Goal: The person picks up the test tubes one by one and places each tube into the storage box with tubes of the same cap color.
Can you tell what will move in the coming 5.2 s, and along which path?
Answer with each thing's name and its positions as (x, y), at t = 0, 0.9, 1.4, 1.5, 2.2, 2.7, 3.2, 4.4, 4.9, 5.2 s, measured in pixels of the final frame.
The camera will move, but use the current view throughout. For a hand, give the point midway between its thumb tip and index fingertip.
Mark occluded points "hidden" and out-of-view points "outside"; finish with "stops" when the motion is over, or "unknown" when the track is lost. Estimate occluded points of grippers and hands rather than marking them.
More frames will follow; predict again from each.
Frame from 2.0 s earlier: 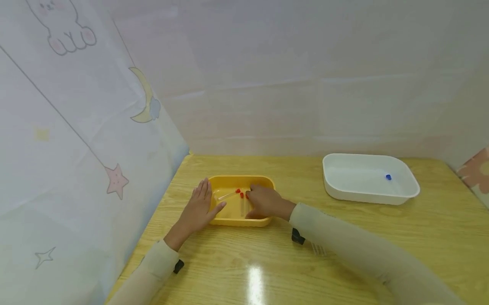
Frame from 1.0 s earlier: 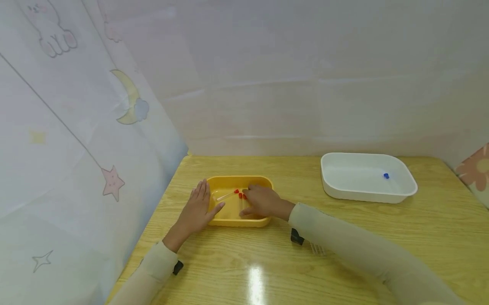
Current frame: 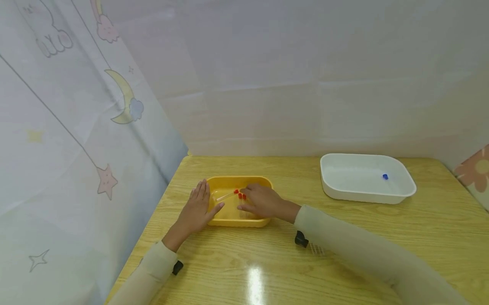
right hand: (244, 201) (247, 200) (254, 197) (255, 196) (264, 197) (269, 197) (277, 196) (293, 198) (299, 198) (303, 199)

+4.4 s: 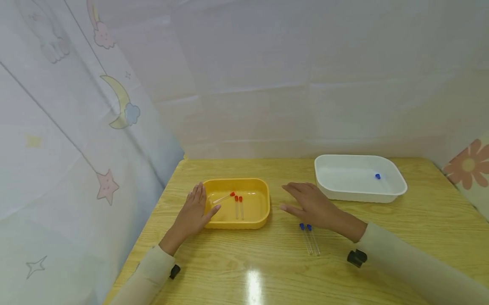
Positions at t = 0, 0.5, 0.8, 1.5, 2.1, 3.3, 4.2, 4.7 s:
right hand: (288, 198) (295, 198) (298, 199) (310, 200) (319, 198) (341, 195) (357, 194) (368, 193)

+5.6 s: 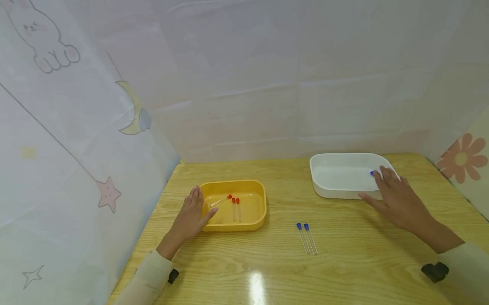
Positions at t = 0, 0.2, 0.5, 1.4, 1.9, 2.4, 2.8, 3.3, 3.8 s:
right hand: (376, 186) (378, 183) (381, 180) (387, 172) (387, 175) (387, 175) (385, 175) stops

